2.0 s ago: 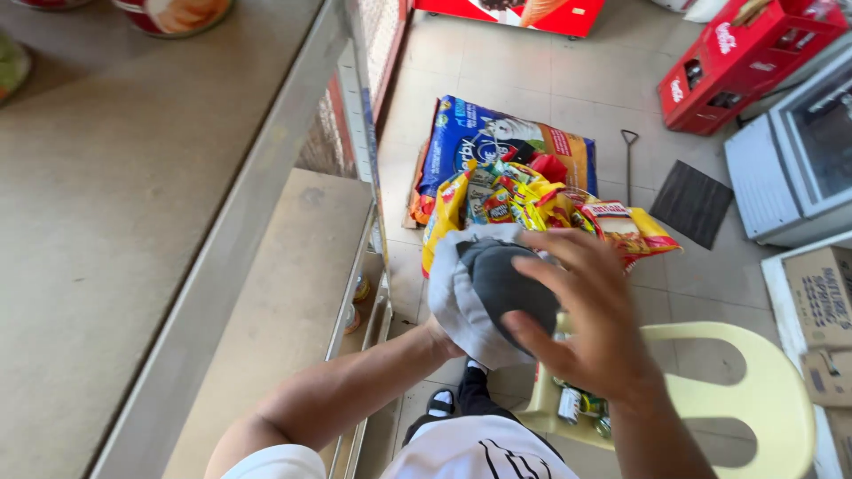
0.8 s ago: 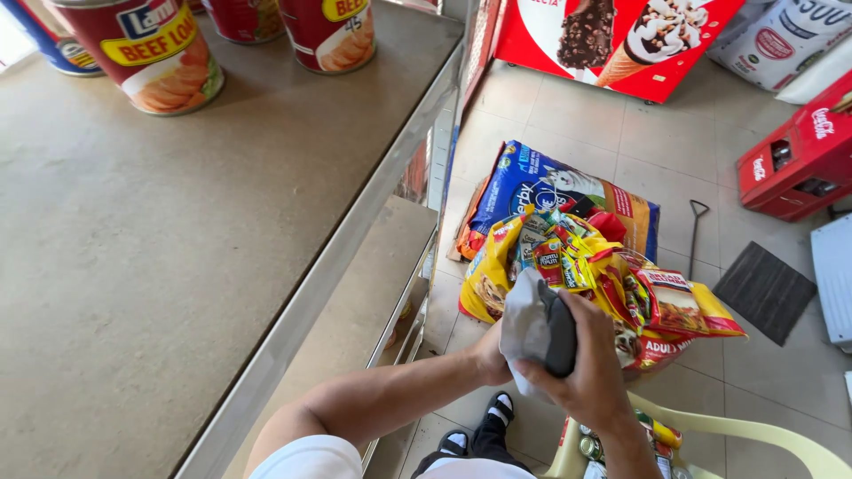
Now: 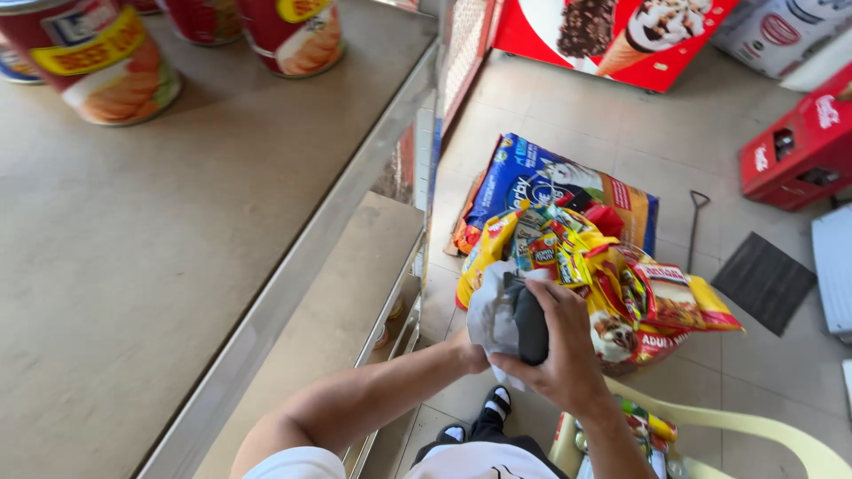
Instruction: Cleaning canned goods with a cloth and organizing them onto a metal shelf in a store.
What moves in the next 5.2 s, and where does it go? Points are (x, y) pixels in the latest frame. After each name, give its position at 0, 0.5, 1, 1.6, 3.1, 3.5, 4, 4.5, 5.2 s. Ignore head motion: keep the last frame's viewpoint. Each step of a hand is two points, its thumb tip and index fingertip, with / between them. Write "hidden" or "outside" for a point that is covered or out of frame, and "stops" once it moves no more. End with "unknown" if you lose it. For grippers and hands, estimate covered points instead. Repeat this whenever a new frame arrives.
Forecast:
gray and white cloth: (507, 317) (552, 310) (576, 313) (572, 333) (595, 319) (594, 324) (554, 349) (573, 338) (544, 349)
orange and blue beef loaf can: (517, 350) (524, 352) (526, 349) (526, 363) (542, 360) (537, 352) (525, 336) (524, 354) (511, 343)
left hand: (523, 293)/(551, 307) (521, 289)/(551, 314) (532, 285)/(555, 322) (534, 305)/(545, 329) (546, 311)/(561, 333) (540, 305)/(539, 313) (534, 292)/(547, 312) (547, 303)/(553, 315) (542, 301)/(545, 313)
right hand: (499, 353)/(529, 282) (538, 326)/(558, 281) (542, 332)/(583, 283) (553, 343)/(580, 304) (569, 328)/(592, 309) (553, 344)/(594, 298) (520, 386)/(569, 296) (547, 351)/(587, 302) (514, 381)/(566, 298)

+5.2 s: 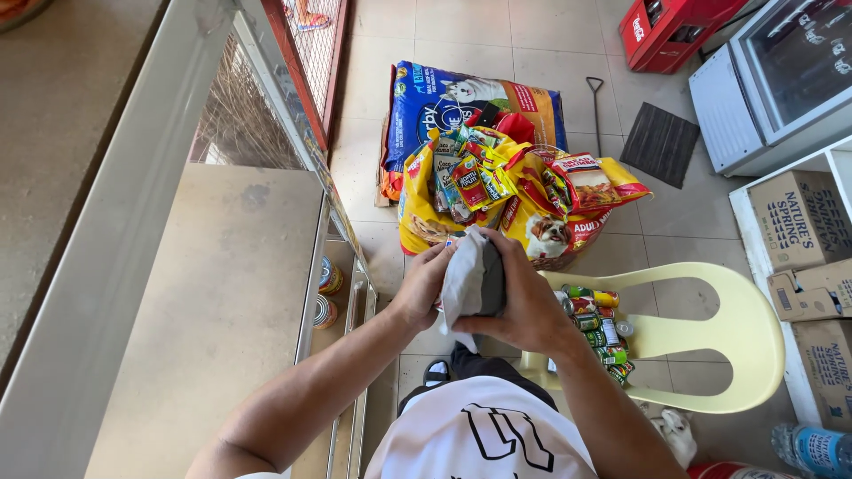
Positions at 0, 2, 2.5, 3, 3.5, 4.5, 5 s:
gray and white cloth: (471, 283) (598, 271) (485, 288) (465, 304) (494, 271) (495, 277) (468, 290)
orange and blue beef loaf can: (443, 286) (467, 276) (459, 320) (446, 287) (458, 298) (458, 282) (441, 281)
left hand: (461, 236)/(470, 246) (455, 233)/(474, 241) (458, 244)/(485, 263) (449, 240)/(485, 254) (460, 241)/(472, 259) (457, 235)/(474, 253) (442, 230)/(471, 246)
right hand: (450, 324)/(480, 227) (654, 237)/(601, 203) (483, 295)/(480, 240) (450, 351)/(468, 249) (468, 293)/(490, 233) (473, 294)/(486, 229) (448, 325)/(453, 233)

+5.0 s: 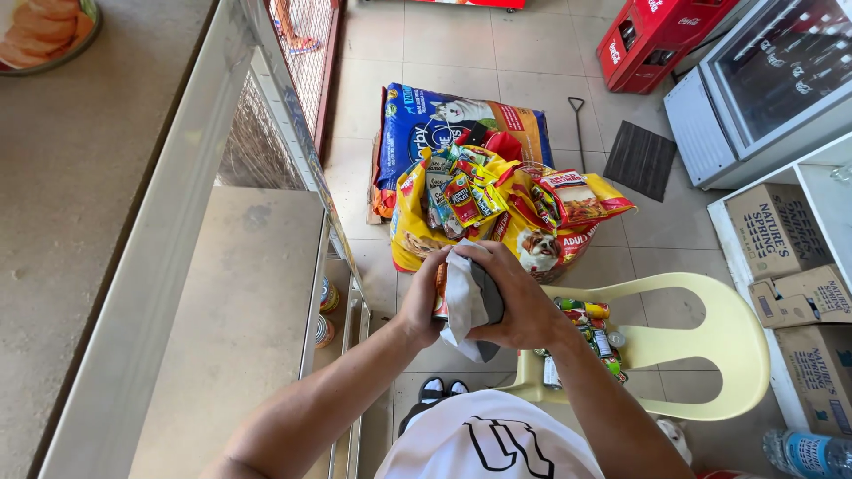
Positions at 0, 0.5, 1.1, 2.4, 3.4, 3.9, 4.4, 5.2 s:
gray and white cloth: (469, 301) (491, 273) (498, 291) (515, 294) (492, 312) (518, 275) (505, 278) (501, 274)
orange and blue beef loaf can: (441, 293) (458, 312) (462, 330) (474, 328) (461, 316) (470, 315) (461, 304) (462, 314)
left hand: (441, 243)/(470, 258) (458, 261)/(480, 276) (477, 283)/(485, 291) (487, 278)/(494, 278) (470, 267)/(475, 267) (475, 271)/(478, 270) (461, 253)/(466, 263) (465, 258)/(480, 280)
right hand: (451, 336)/(453, 246) (476, 280)/(490, 244) (477, 301)/(496, 253) (495, 311)/(517, 247) (482, 332)/(494, 257) (496, 289)/(534, 241) (485, 286)/(527, 235) (489, 280)/(524, 237)

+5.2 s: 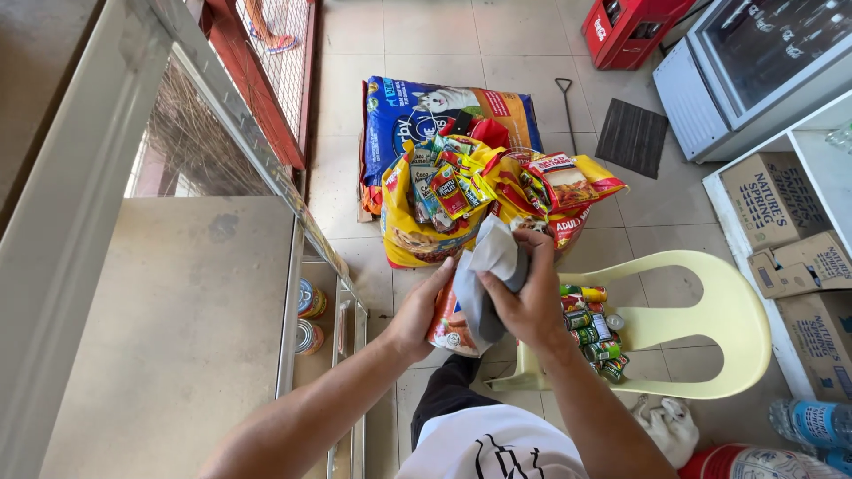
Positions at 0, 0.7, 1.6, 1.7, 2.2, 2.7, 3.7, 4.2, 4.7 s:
gray and white cloth: (489, 277) (481, 292) (473, 310) (488, 306) (469, 315) (480, 315) (459, 310) (488, 286) (504, 286)
orange and blue beef loaf can: (451, 321) (449, 328) (438, 335) (456, 338) (437, 332) (445, 329) (449, 316) (451, 309) (462, 322)
left hand: (450, 262)/(468, 283) (459, 260)/(478, 282) (457, 271)/(472, 287) (460, 276)/(475, 290) (455, 265)/(473, 276) (449, 260)/(469, 279) (436, 253)/(459, 264) (440, 254)/(462, 281) (458, 271)/(467, 267)
right hand: (476, 283)/(510, 236) (447, 338)/(496, 250) (457, 336)/(476, 260) (472, 313)/(482, 264) (453, 340)/(472, 261) (463, 334)/(475, 265) (442, 342)/(468, 260) (467, 292)/(488, 241) (485, 289)/(510, 256)

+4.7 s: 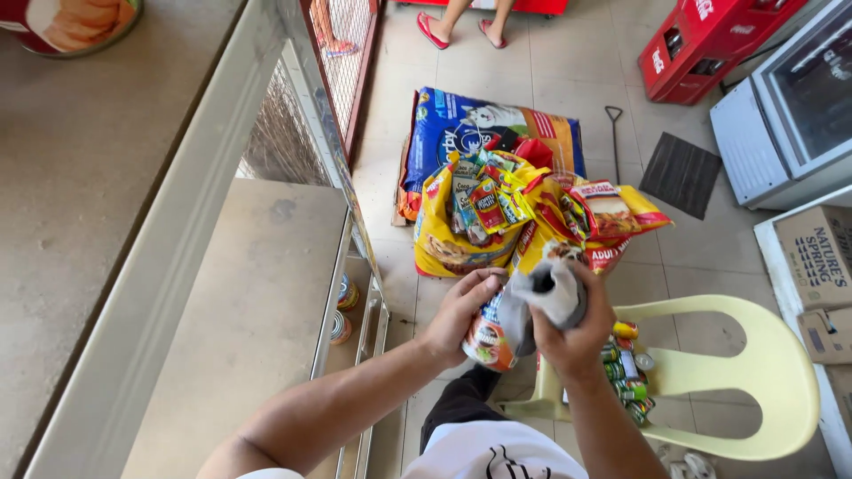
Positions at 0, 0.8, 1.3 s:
gray and white cloth: (543, 298) (528, 299) (527, 274)
orange and blue beef loaf can: (494, 329) (488, 316) (484, 314)
left hand: (497, 278)/(505, 275) (485, 262)/(502, 279) (481, 267)/(497, 272)
right hand: (523, 298)/(554, 269) (508, 312)/(539, 267) (517, 274)/(542, 244)

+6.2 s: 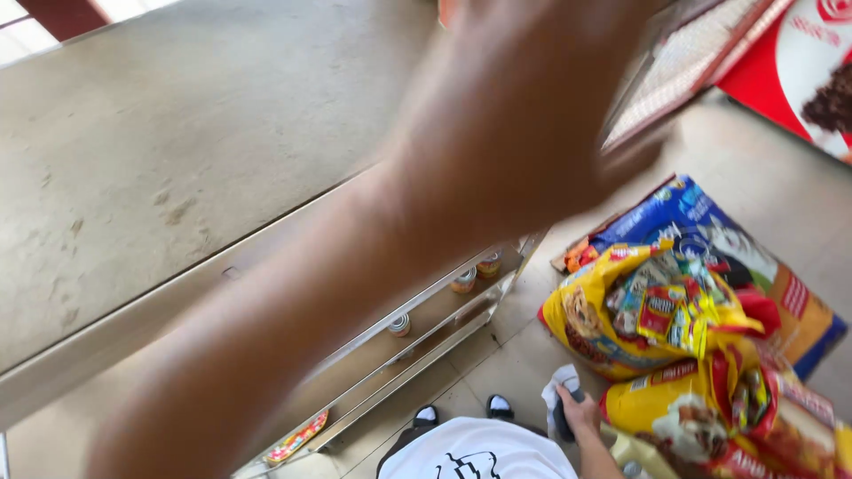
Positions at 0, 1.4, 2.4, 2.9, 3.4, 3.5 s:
gray and white cloth: (563, 399) (641, 365) (705, 464) outside outside (662, 473)
orange can with silver lid: (463, 281) (463, 281) (481, 202) (459, 276) (529, 333) (555, 337)
right hand: (560, 385)/(571, 396) (631, 348)/(650, 359) (709, 448)/(710, 460) unknown

